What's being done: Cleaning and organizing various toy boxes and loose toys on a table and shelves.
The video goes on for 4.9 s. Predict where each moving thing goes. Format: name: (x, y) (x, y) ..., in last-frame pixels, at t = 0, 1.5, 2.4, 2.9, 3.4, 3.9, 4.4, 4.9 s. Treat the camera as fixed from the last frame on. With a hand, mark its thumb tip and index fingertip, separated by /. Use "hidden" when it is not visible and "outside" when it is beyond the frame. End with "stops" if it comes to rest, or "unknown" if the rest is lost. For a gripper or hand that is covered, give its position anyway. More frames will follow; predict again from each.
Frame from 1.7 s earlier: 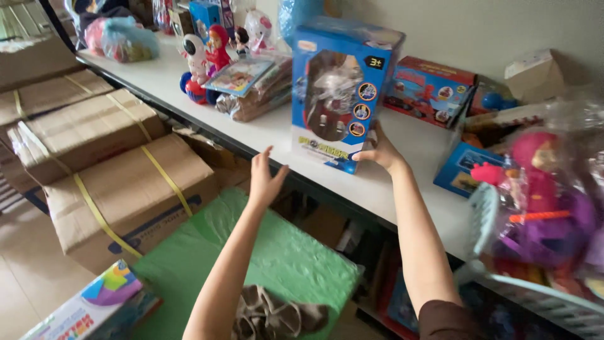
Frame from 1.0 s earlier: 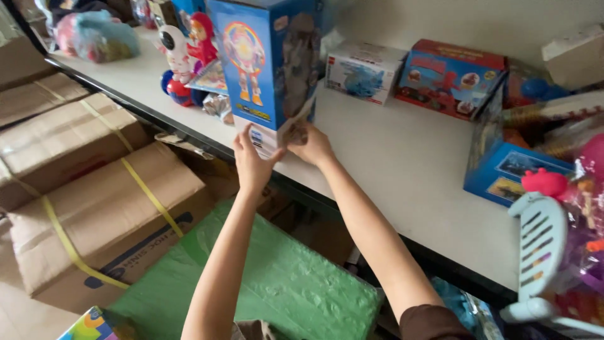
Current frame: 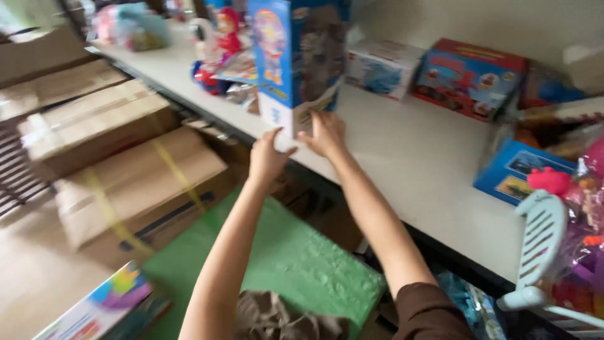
blue robot toy box: (297, 59) (295, 116) (304, 48) (317, 41) (357, 41) (355, 36) (356, 36) (338, 55)
red and blue Spider-Man box: (469, 79) (469, 79) (469, 79) (469, 79) (454, 75) (452, 70) (446, 68) (420, 127)
left hand: (295, 150)/(280, 128) (198, 338)/(169, 324) (304, 105)/(256, 68) (320, 109)/(281, 77) (354, 116)/(314, 81) (354, 114)/(315, 79) (355, 113)/(314, 80) (330, 129)/(284, 95)
right hand: (300, 136)/(313, 109) (233, 284)/(233, 265) (350, 127)/(352, 120) (387, 100)/(397, 93) (479, 72)/(489, 61) (476, 60)/(504, 41) (453, 56)/(454, 56) (414, 124)/(424, 123)

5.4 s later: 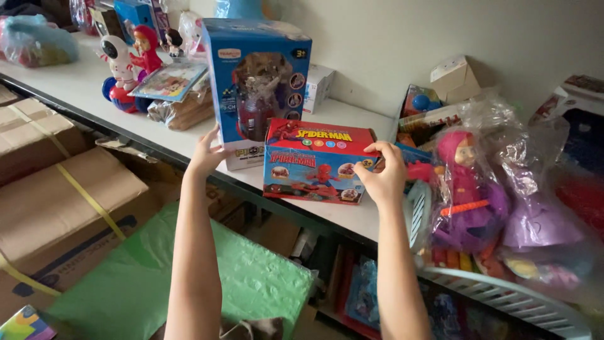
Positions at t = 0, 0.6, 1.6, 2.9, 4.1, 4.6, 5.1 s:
blue robot toy box: (259, 93) (347, 77) (351, 65) (372, 50) stops
red and blue Spider-Man box: (318, 162) (326, 150) (338, 137) (330, 130) (357, 99) (342, 94) outside
left hand: (233, 153)/(217, 124) (282, 134)/(284, 128) (332, 156)/(305, 117) (322, 153)/(301, 121) (316, 155)/(306, 124) (307, 152)/(301, 127) (230, 239)/(248, 234)
right hand: (358, 165)/(367, 151) (327, 156)/(357, 130) (371, 87)/(375, 66) (345, 105)/(365, 86) (349, 115)/(370, 83) (333, 124)/(351, 84) (219, 248)/(208, 228)

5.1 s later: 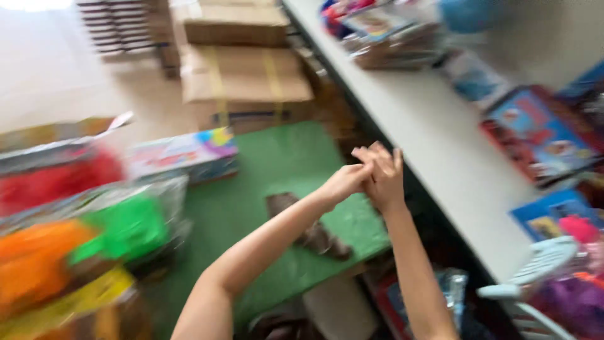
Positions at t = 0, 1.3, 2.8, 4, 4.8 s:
colorful helicopter toy box: (184, 158) (187, 168) (274, 244) (271, 247) (267, 242)
brown-gray cleaning cloth: (310, 229) (310, 229) (267, 232) (275, 216) (300, 197)
left hand: (371, 165)/(378, 172) (185, 175)/(151, 181) (255, 259)/(232, 223) (254, 260)/(226, 230) (257, 255)/(230, 224)
right hand: (363, 165)/(363, 148) (232, 171)/(249, 151) (243, 244)/(243, 229) (246, 223)/(246, 212) (301, 199)/(298, 194)

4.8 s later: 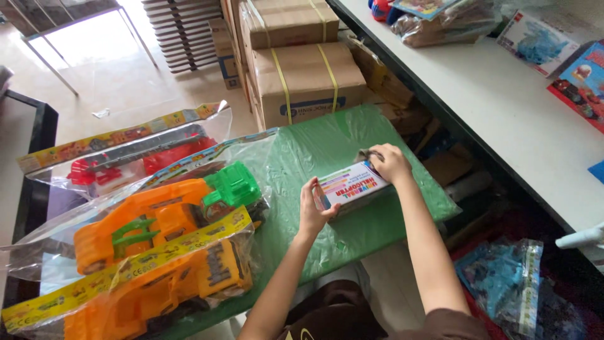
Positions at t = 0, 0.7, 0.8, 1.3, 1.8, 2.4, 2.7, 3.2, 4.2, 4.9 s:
colorful helicopter toy box: (351, 184) (354, 188) (356, 192) (357, 177) (346, 180) (360, 182) (366, 191) (362, 182) (359, 210) (342, 199)
brown-gray cleaning cloth: (370, 157) (399, 193) (400, 188) (355, 174) (382, 158) (397, 163) (414, 185) (399, 201) (374, 187) (372, 186)
left hand: (338, 204)/(314, 178) (335, 198)/(314, 170) (333, 199)/(316, 175) (336, 210)/(313, 167) (338, 207)/(315, 169) (345, 220)/(329, 178) (338, 220)/(334, 179) (353, 221)/(329, 164) (345, 233)/(356, 199) (333, 190)/(321, 173)
right hand: (373, 156)/(369, 153) (406, 196)/(399, 194) (411, 191)/(408, 186) (329, 186)/(328, 179) (366, 157)/(363, 152) (400, 169)/(400, 161) (417, 187)/(411, 185) (389, 200)/(388, 196) (371, 176)/(373, 178) (369, 180)/(363, 178)

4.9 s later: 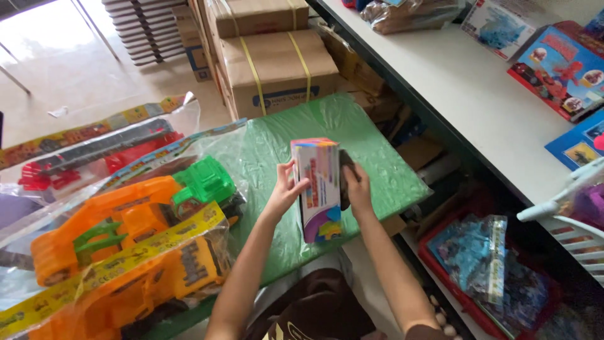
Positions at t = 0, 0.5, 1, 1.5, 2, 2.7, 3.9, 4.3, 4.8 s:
colorful helicopter toy box: (317, 189) (316, 189) (317, 182) (303, 182) (298, 175) (317, 145) (535, 75) (544, 69) (559, 63)
brown-gray cleaning cloth: (345, 175) (320, 165) (328, 123) (332, 177) (330, 159) (338, 194) stops
left hand: (307, 180)/(295, 164) (316, 205)/(303, 160) (307, 208)/(293, 157) (288, 189)/(289, 154) (290, 186)/(283, 157) (289, 146)/(291, 140) (507, 103)/(509, 91) (515, 89)/(513, 82) (524, 87)/(520, 80)
right hand: (342, 170)/(337, 168) (311, 168)/(303, 147) (332, 126)/(332, 116) (329, 184)/(330, 174) (327, 171)/(326, 163) (341, 199)/(382, 163) (521, 109)/(533, 89) (546, 89)/(551, 78) (541, 97)/(558, 70)

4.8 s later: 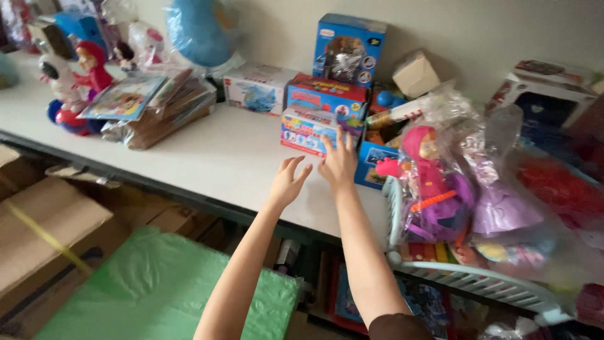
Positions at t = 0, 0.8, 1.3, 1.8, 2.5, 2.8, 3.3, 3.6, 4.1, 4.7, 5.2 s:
colorful helicopter toy box: (319, 132) (305, 183) stops
brown-gray cleaning cloth: outside outside outside outside outside outside outside outside (110, 320) outside outside
left hand: (310, 166)/(302, 156) outside/(169, 332) outside unknown
right hand: (326, 159)/(323, 136) outside outside outside (112, 304)/(121, 300) (145, 324)/(160, 281) outside outside (122, 301)/(127, 286) outside outside

